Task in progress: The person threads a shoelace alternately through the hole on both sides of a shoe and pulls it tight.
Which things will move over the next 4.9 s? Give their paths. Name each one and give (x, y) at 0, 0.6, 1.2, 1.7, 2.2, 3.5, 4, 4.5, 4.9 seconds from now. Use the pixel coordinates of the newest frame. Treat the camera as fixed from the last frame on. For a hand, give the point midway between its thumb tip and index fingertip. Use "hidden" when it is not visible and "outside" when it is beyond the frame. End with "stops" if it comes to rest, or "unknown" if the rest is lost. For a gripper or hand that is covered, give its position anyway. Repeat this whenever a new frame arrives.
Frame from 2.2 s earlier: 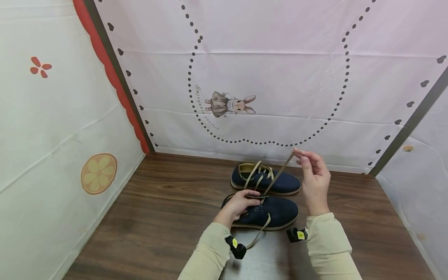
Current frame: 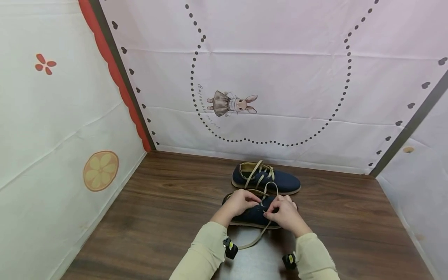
left hand: (250, 202) (249, 202) (226, 179) (212, 176) (211, 169) (239, 180) (242, 192) (241, 194) (248, 196)
right hand: (256, 214) (268, 195) (258, 211) (261, 215) unknown

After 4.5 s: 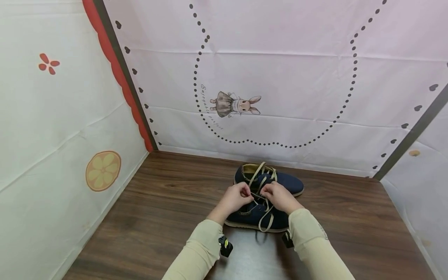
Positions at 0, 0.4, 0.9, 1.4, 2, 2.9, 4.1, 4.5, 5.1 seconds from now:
tan shoelace: (267, 209) (267, 209) (266, 205) (256, 199) (256, 200) (264, 207) (262, 205) (259, 206) hidden
left hand: (244, 196) (251, 197) (230, 182) (201, 172) (215, 175) (248, 204) (239, 196) (218, 184) unknown
right hand: (253, 194) (256, 192) (264, 208) unknown

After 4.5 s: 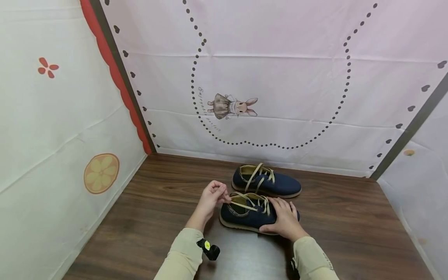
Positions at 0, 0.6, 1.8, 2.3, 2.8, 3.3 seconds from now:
right hand: (254, 211) (254, 211) (253, 196) (250, 193) (263, 177) (271, 169)

